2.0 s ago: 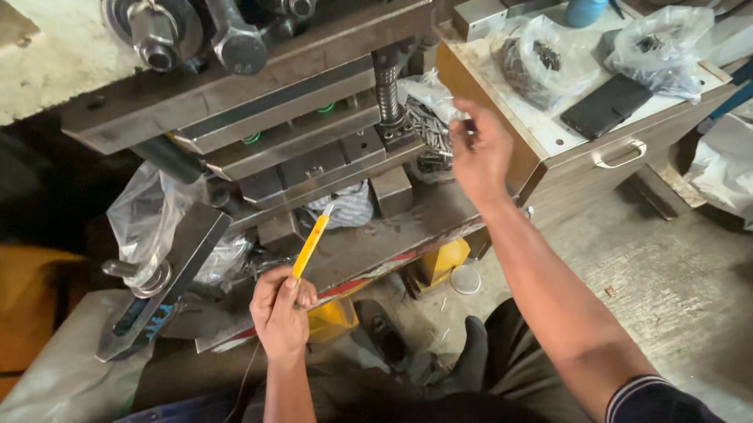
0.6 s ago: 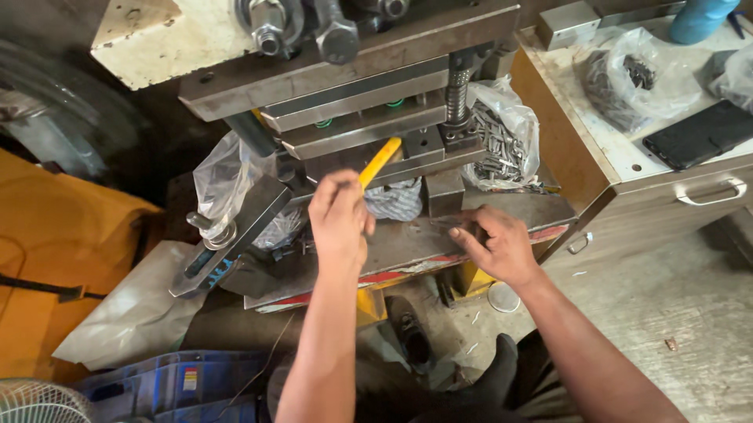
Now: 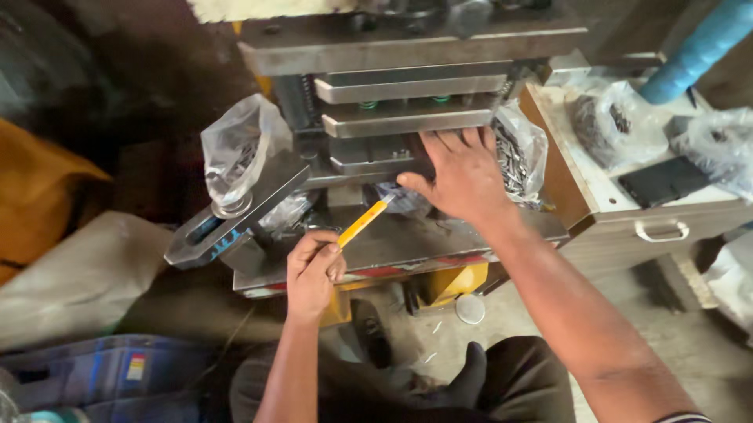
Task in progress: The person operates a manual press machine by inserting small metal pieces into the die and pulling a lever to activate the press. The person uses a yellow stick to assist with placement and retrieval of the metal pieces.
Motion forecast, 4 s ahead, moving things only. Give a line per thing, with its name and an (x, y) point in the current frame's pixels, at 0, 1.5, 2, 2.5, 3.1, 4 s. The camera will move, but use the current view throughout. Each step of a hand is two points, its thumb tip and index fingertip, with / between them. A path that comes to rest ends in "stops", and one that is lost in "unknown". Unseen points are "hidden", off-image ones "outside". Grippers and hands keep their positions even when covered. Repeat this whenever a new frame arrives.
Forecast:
left hand: (333, 247)/(337, 245) (359, 244)/(362, 241) (362, 243)/(365, 241) (361, 243)/(363, 241) (352, 244)/(353, 241) (344, 246)/(344, 242)
right hand: (399, 180)/(423, 121) (427, 160)/(447, 115) (409, 131)/(433, 101) (403, 133)/(430, 100) (404, 160)/(417, 116) (440, 239)/(442, 231)

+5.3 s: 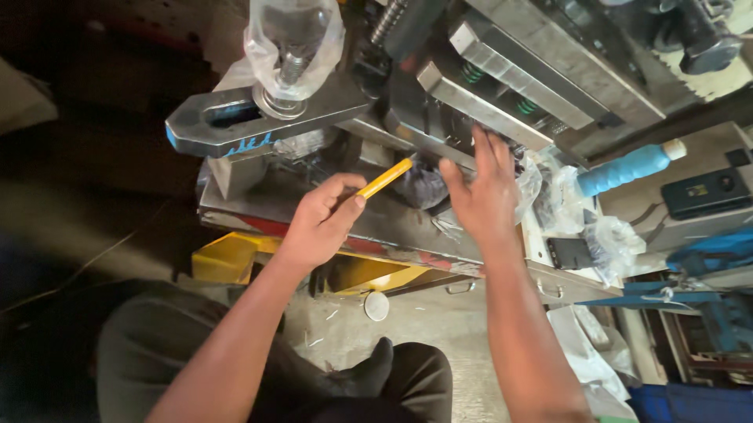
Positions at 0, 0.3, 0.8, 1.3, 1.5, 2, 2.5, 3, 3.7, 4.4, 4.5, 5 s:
yellow stick with metal tip: (385, 179) (387, 179) (386, 181) (386, 181) (386, 180) (386, 181) (386, 181) (385, 180) (385, 179) (368, 182) (364, 218) (324, 314)
left hand: (362, 201)/(367, 190) (367, 198)/(371, 184) (369, 199)/(372, 185) (369, 201)/(372, 187) (369, 200)/(372, 186) (368, 201)/(371, 185) (368, 201)/(371, 186) (367, 202)/(371, 186) (362, 201)/(367, 185) (339, 202)/(345, 191) (334, 238)/(339, 226) (314, 332)/(322, 312)
right hand: (445, 163)/(478, 129) (440, 140)/(468, 104) (445, 129)/(471, 104) (446, 128)/(474, 108) (448, 130)/(470, 106) (451, 129)/(477, 106) (452, 137)/(476, 109) (440, 146)/(472, 109) (438, 141)/(481, 95) (423, 157)/(476, 107) (424, 158)/(476, 104) (419, 241)/(455, 206)

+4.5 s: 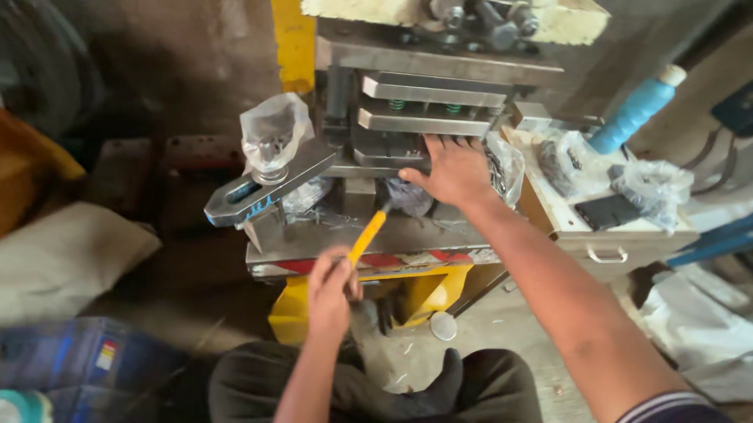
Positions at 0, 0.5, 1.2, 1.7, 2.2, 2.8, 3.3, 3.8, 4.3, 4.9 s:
yellow stick with metal tip: (367, 236) (366, 326) (371, 336) (386, 336) (384, 340) (372, 317) (404, 151) (400, 199) (387, 333) (385, 331)
left hand: (348, 258)/(351, 249) (361, 342)/(366, 327) (373, 355)/(373, 339) (384, 353)/(386, 344) (380, 353)/(380, 340) (356, 335)/(361, 324) (389, 164)/(390, 158) (375, 230)/(380, 220) (369, 338)/(373, 330) (368, 333)/(374, 325)
right hand: (399, 174)/(424, 119) (409, 238)/(428, 201) (389, 420)/(389, 384) (394, 392)/(398, 378) (379, 393)/(402, 392) (386, 388)/(406, 389) (398, 377)/(414, 377) (407, 355)/(414, 352) (419, 190)/(434, 144) (492, 169)/(494, 160)

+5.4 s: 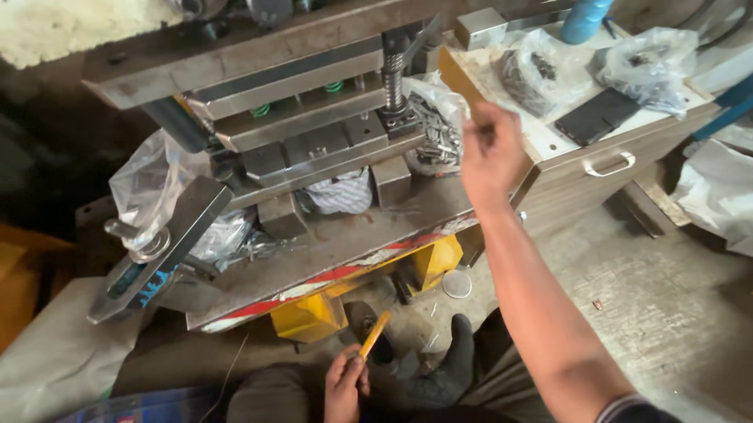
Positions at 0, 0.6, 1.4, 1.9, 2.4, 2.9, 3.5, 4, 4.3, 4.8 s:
yellow stick with metal tip: (374, 335) (285, 165) (322, 146) (374, 329) (374, 340) (373, 340) (379, 338) stops
left hand: (363, 346)/(363, 330) (263, 195)/(267, 186) (299, 167)/(303, 162) (355, 341)/(360, 334) (363, 338)/(366, 332) (362, 342)/(367, 334) (367, 340)/(372, 335) (363, 343)/(371, 337) (364, 340)/(372, 334) (366, 344)/(374, 340)
right hand: (467, 122)/(478, 109) (426, 190)/(431, 184) (425, 194)/(431, 185) (365, 198)/(364, 153) (372, 151)/(376, 121) (388, 129)/(393, 129) (361, 167)/(358, 120) (341, 140)/(348, 100) (338, 143)/(352, 102) (333, 146)/(341, 103)

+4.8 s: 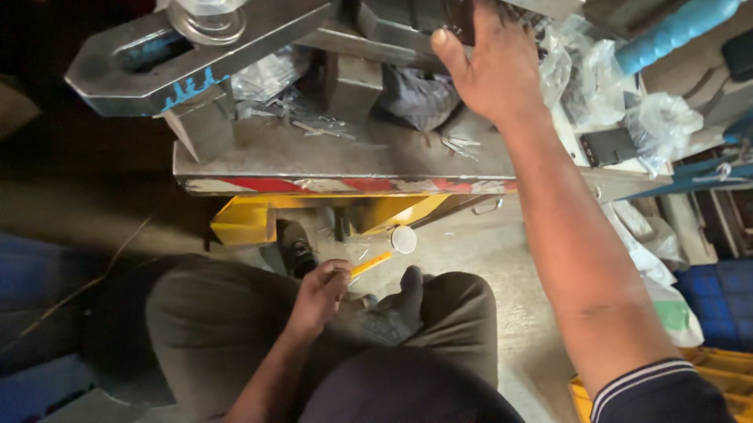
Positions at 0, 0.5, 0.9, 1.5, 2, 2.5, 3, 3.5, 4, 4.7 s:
right hand: (438, 37)/outside (446, 160)/(457, 143) (424, 182)/(437, 165) (466, 158)/(469, 151) (460, 115)/(488, 64) (432, 36)/outside (436, 35)/outside (443, 25)/outside (436, 41)/outside (428, 57)/outside

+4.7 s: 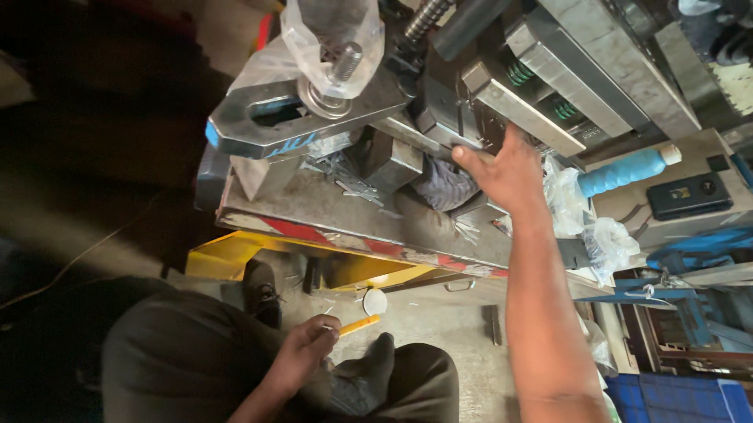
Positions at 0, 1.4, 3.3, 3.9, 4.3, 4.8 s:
yellow stick with metal tip: (358, 325) (430, 110) (290, 305) (281, 307) (294, 288) (437, 112)
left hand: (345, 325)/(352, 322) (402, 115)/(409, 109) (280, 333)/(282, 321) (271, 329)/(268, 309) (272, 314)/(275, 295) (408, 119)/(415, 115)
right hand: (454, 153)/(501, 106) (429, 150)/(455, 81) (444, 126)/(437, 116) (391, 53)/(380, 19) (431, 165)/(473, 102) (432, 153)/(465, 87)

